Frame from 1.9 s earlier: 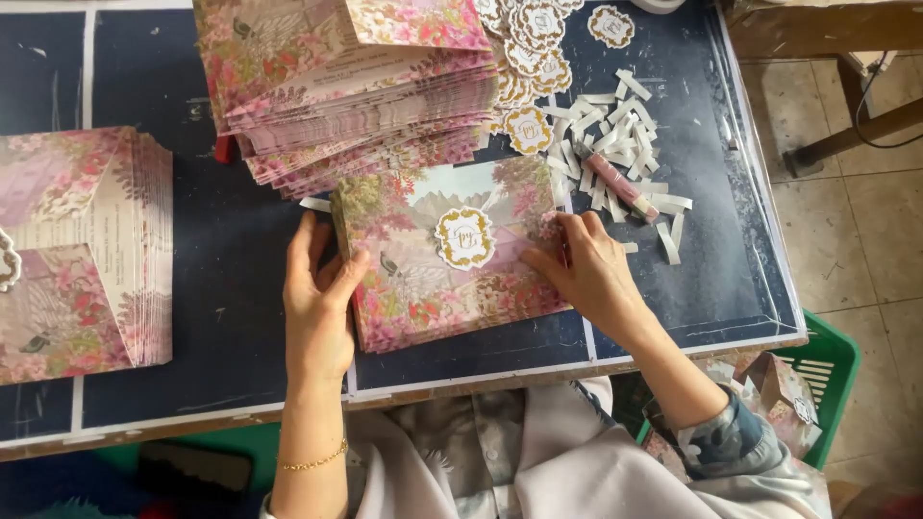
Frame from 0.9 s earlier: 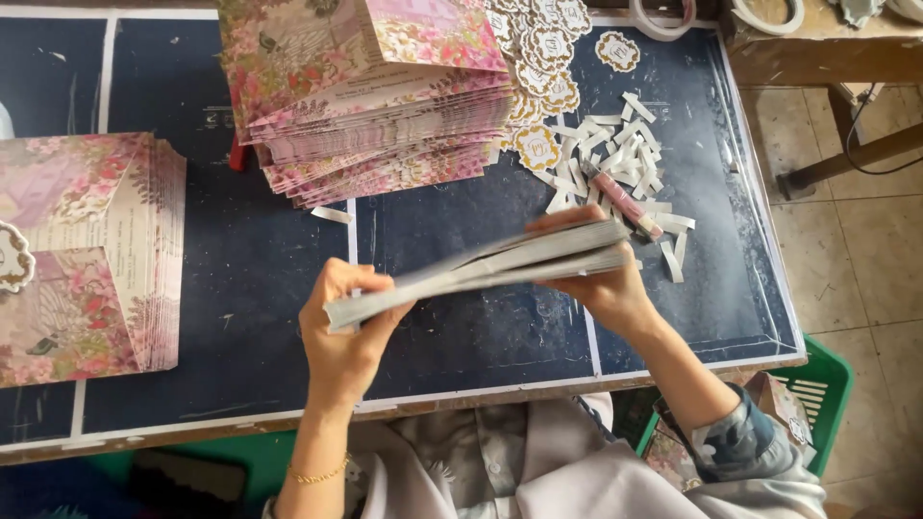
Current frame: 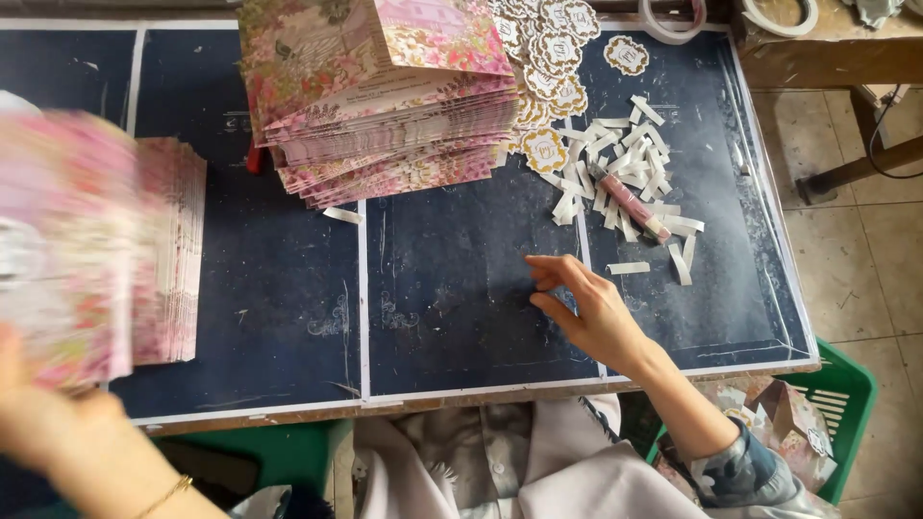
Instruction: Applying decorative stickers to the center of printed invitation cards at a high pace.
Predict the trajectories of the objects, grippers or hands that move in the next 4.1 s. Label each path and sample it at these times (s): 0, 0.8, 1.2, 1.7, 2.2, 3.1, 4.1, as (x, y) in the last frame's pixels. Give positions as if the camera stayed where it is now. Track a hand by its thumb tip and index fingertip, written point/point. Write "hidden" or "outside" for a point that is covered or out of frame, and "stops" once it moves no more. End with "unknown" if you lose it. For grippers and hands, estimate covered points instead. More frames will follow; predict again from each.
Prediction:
bundle of floral invitation cards: (55, 248) (92, 258) (114, 263) stops
pink craft knife: (630, 203) (638, 185) (697, 257) (630, 192) (688, 235) (570, 188) hidden
heap of white backing strips: (620, 166) (620, 166) (620, 166) (640, 152) (647, 129) (642, 137) (642, 137)
single white paper strip: (342, 215) (342, 215) (342, 215) (506, 234) hidden hidden hidden
floral gatefold invitation card: (375, 46) (375, 46) (375, 46) (375, 46) (375, 46) (384, 49) (483, 279)
right hand: (536, 299)/(528, 261) (649, 211)/(649, 186) (649, 281)/(697, 235) (610, 194)/(608, 188) (654, 228)/(639, 216) (554, 187)/(550, 173) (528, 163)/(568, 142)

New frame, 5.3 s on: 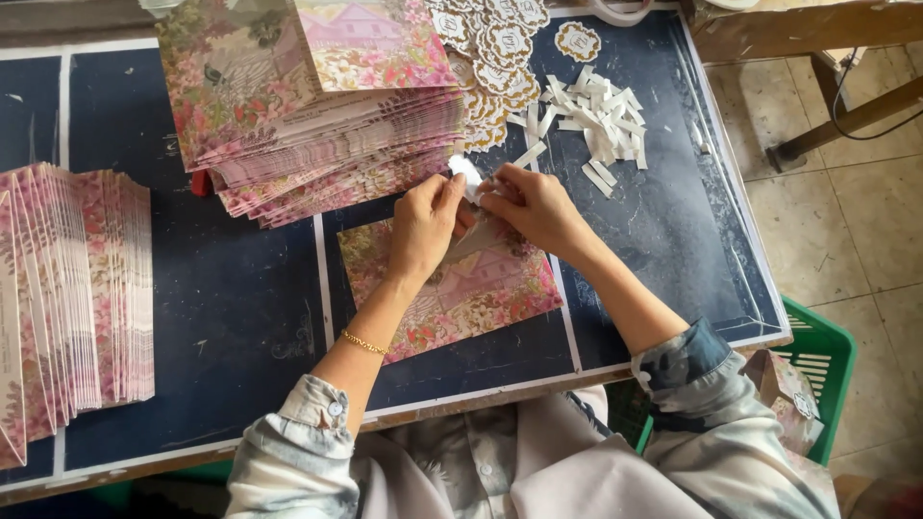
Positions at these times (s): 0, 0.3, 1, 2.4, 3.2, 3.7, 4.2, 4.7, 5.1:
pink craft knife: (505, 189) (522, 167) (481, 198) (505, 216) (485, 245) (483, 243) (476, 242) (470, 287) (480, 221)
floral gatefold invitation card: (450, 281) (450, 281) (450, 281) (443, 268) (439, 267) (441, 265) (441, 264) (443, 269) (500, 192)
floral gatefold invitation card: (306, 61) (306, 61) (306, 61) (306, 61) (306, 61) (306, 61) (306, 61) (301, 64) (444, 268)
gold-edged monogram sticker: (464, 176) (481, 173) (459, 174) (465, 243) (449, 263) (449, 263) (448, 261) (445, 260) hidden
left hand: (462, 178)/(469, 212) (475, 197)/(476, 207) (454, 183)/(454, 197) (429, 301)/(408, 245) (440, 295)/(413, 250) (440, 294)/(418, 252) (440, 296)/(435, 261) (275, 102)/(277, 29) (418, 319)/(423, 274)
right hand: (484, 197)/(492, 187) (491, 181)/(515, 191) (483, 201)/(457, 166) (483, 242)/(499, 236) (473, 257)/(464, 235) (471, 257)/(471, 243) (468, 261)/(468, 244) (468, 278)/(452, 247) (513, 360)/(512, 365)

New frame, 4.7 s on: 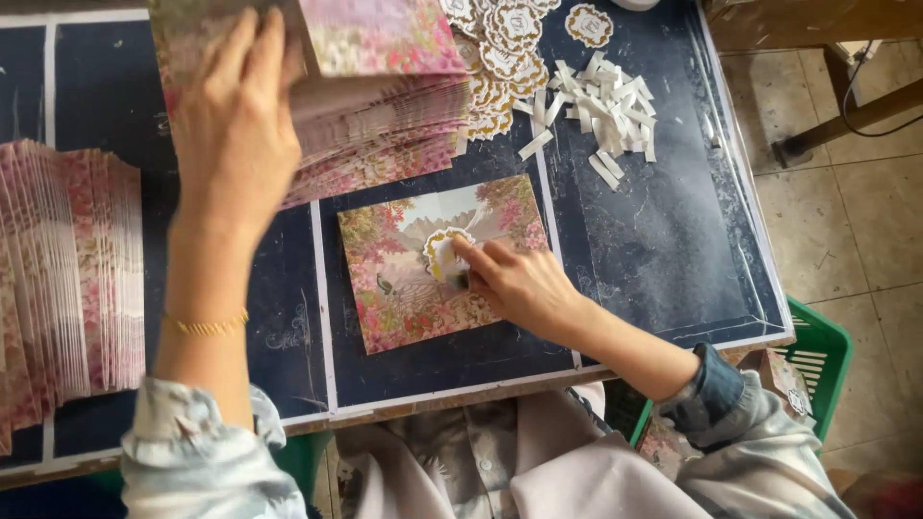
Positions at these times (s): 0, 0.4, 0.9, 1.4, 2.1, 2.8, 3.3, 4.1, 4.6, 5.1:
pink craft knife: (473, 281) (485, 214) (499, 135) (512, 62) (531, 83) (505, 65) (515, 174) (572, 174) (530, 208) (497, 238)
floral gatefold invitation card: (447, 264) (509, 186) hidden hidden hidden hidden hidden hidden hidden hidden
floral gatefold invitation card: (303, 43) (448, 263) (457, 261) (455, 253) (456, 257) stops
gold-edged monogram sticker: hidden hidden hidden hidden (495, 56) (500, 56) (482, 195) (484, 198) (484, 213) (461, 253)
left hand: (275, 83)/(278, 4) (420, 314)/(426, 269) (503, 317)/(482, 259) (478, 245)/(486, 245) (497, 221)/(482, 231) (495, 218)/(484, 225) (478, 204)/(475, 182) (466, 211)/(473, 159) (427, 177)/(440, 143) (430, 184)/(441, 145)
right hand: (472, 272)/(456, 240) (516, 360)/(515, 364) (528, 118)/(548, 135) (491, 66)/(518, 74) (508, 89)/(539, 109) (519, 66)/(509, 39) (497, 188)/(493, 155) (549, 174)/(574, 160) (503, 222)/(531, 230) (481, 251)/(482, 237)

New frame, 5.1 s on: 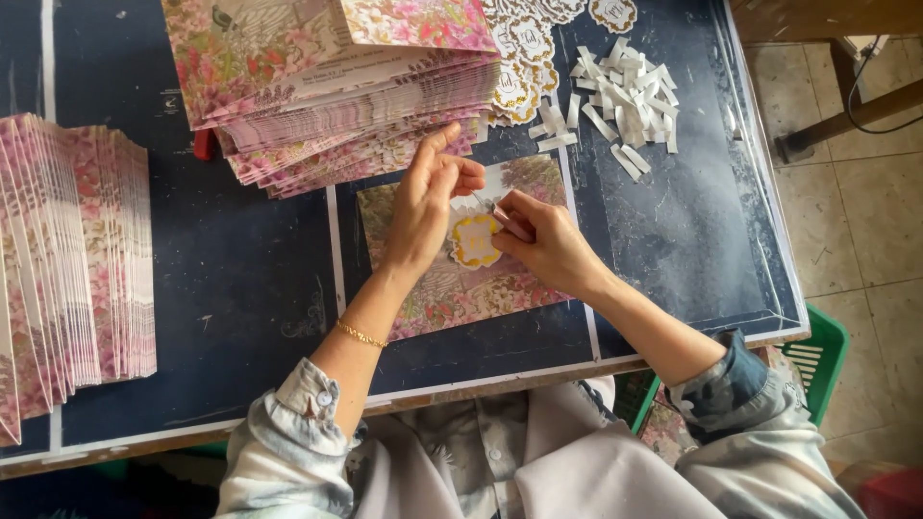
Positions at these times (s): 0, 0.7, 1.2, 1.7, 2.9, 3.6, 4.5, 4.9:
pink craft knife: (513, 225) (501, 218) (499, 218) (565, 200) (608, 225) (564, 266) (513, 284) (513, 295)
floral gatefold invitation card: (469, 249) (468, 244) (464, 242) (470, 236) (473, 222) (468, 260) (482, 246) (485, 260)
floral gatefold invitation card: (332, 33) (332, 33) (332, 33) (332, 33) (332, 33) (332, 33) (332, 33) (432, 130)
gold-edged monogram sticker: (476, 241) (473, 241) (472, 241) (473, 231) (472, 220) (471, 256) (486, 239) (486, 244)
left hand: (449, 167)/(461, 127) (451, 271)/(449, 222) (451, 272)/(462, 233) (473, 271)/(463, 226) (504, 302)/(480, 232) (497, 331)/(474, 265) (369, 150)/(361, 118) (404, 187)/(418, 132)
right hand: (497, 238)/(497, 224) (493, 238)/(494, 223) (492, 239)/(499, 225) (537, 228)/(561, 179) (590, 247)/(596, 235) (547, 294)/(550, 244) (505, 302)/(494, 258) (508, 305)/(504, 267)

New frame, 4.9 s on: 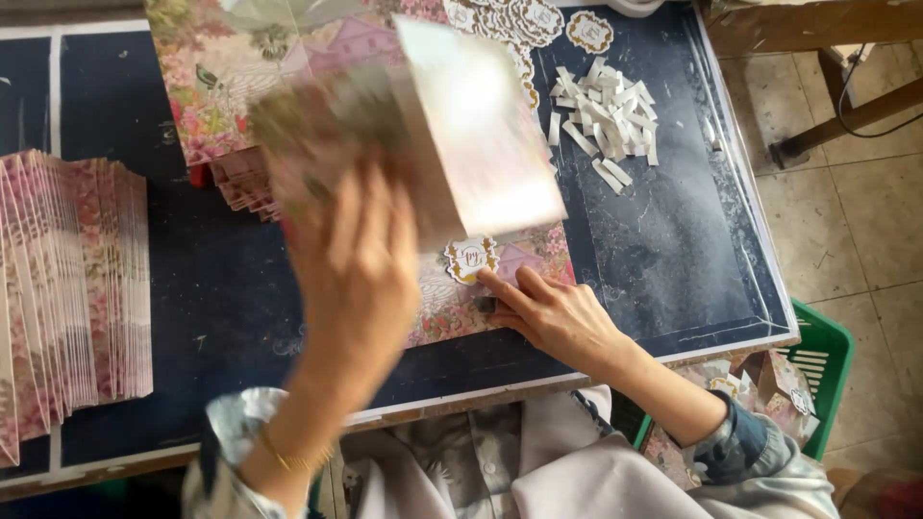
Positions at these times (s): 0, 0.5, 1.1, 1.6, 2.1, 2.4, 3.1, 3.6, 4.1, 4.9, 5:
pink craft knife: (498, 307) (558, 289) (556, 175) (555, 89) (527, 184) (523, 177) (520, 199) (518, 214) (510, 224) (495, 234) (493, 232)
floral gatefold invitation card: (408, 151) (462, 265) (467, 262) (466, 262) (467, 266) (467, 266) (467, 266) (467, 266) (467, 266) (459, 257) (459, 260)
gold-edged monogram sticker: hidden hidden (493, 108) (521, 74) (484, 194) (477, 177) (487, 215) (487, 202) (471, 250) (465, 257) (465, 258)
left hand: (383, 206)/(392, 155) (453, 319)/(454, 272) (494, 220)/(482, 218) (486, 208)/(477, 218) (475, 204)/(465, 168) (465, 202)/(456, 152) (471, 234)/(490, 176) (475, 224)/(477, 166) (427, 186)/(431, 139) (444, 293)/(425, 220) (448, 293)/(425, 222)
right hand: (494, 317)/(488, 280) (554, 306)/(533, 281) (477, 130)/(507, 104) (542, 94)/(546, 107) (504, 198)/(513, 207) (507, 178)/(504, 191) (529, 208)/(496, 176) (498, 230)/(506, 193) (486, 246)/(511, 246) (479, 250)/(479, 237) (477, 251)/(476, 229)

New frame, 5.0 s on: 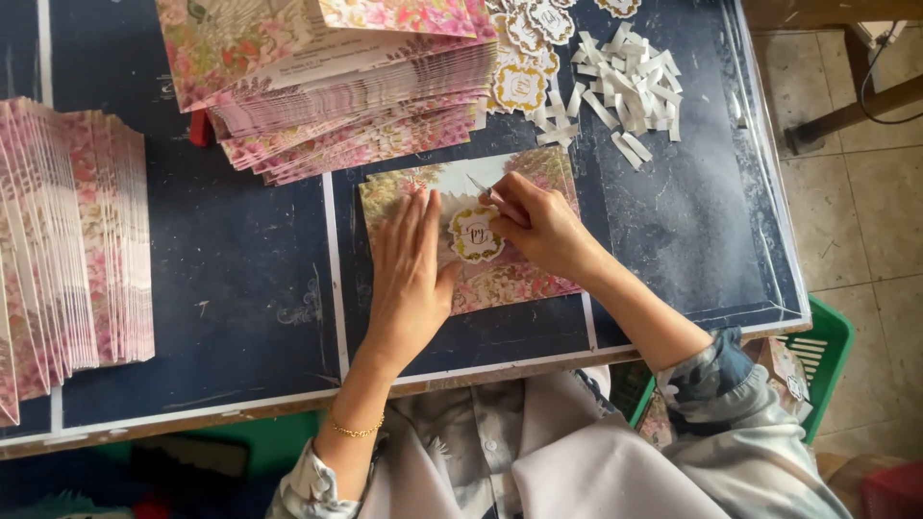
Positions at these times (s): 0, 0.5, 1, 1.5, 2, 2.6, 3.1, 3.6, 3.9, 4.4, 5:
pink craft knife: (506, 208) (498, 206) (484, 225) (494, 287) (537, 251) hidden hidden (503, 183) (496, 189) (588, 146) (496, 211)
floral gatefold invitation card: (323, 23) (323, 23) (323, 23) (360, 38) (474, 245) stops
gold-edged monogram sticker: (519, 87) (519, 87) (519, 87) (519, 87) (519, 87) (517, 92) (492, 183) (479, 161) (489, 167) (483, 173) (479, 191)
left hand: (457, 269)/(437, 194) (462, 257)/(454, 213) (437, 219)/(441, 192) (316, 102)/(323, 19) (498, 301)/(481, 243) (499, 219)/(492, 221) (475, 184)/(482, 214) (471, 184)/(471, 198) (485, 191)/(484, 208) (459, 179)/(479, 204) (466, 201)/(476, 223)
right hand: (489, 227)/(489, 203) (483, 225)/(488, 210) (486, 233)/(485, 217) (509, 277)/(492, 258) (538, 257)/(519, 233) (506, 104)/(551, 80) (533, 180)/(529, 182) (507, 198)/(490, 149) (510, 194)/(486, 154) (554, 158)/(566, 136) (506, 207)/(505, 203)

